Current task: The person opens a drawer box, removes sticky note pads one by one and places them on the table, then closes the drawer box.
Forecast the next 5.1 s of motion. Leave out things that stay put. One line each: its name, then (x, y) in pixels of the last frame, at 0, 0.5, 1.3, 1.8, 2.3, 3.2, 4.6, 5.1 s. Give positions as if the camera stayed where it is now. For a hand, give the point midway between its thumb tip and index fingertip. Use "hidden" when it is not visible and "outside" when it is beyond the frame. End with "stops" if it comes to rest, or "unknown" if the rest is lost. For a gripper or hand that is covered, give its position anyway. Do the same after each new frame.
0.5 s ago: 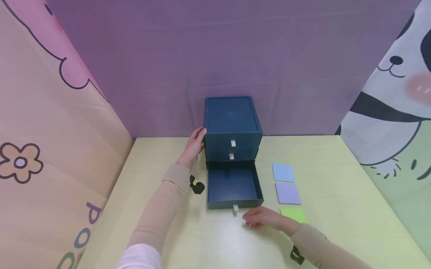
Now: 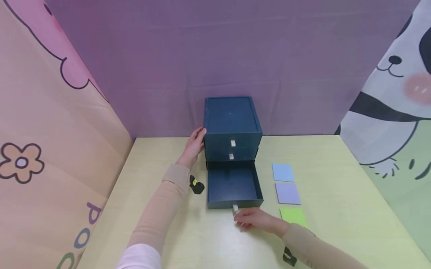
dark blue drawer with white pull tab: (235, 203) (235, 203) (235, 202) (235, 200) (235, 195) (233, 190) (233, 182) (232, 181)
right hand: (236, 219) (236, 214) (236, 211) (236, 208) (236, 203) (234, 198) (234, 190) (233, 189)

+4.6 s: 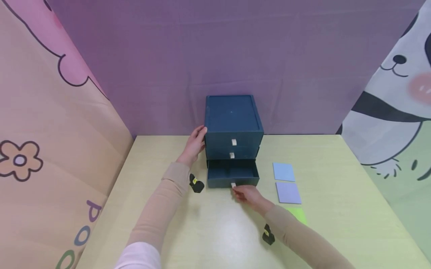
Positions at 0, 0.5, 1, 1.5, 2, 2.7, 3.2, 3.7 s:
dark blue drawer with white pull tab: (233, 182) (233, 181) (232, 178) (232, 176) (232, 173) (231, 168) (231, 165) (230, 163)
right hand: (234, 189) (234, 188) (233, 186) (233, 181) (233, 180) (232, 174) (232, 171) (232, 168)

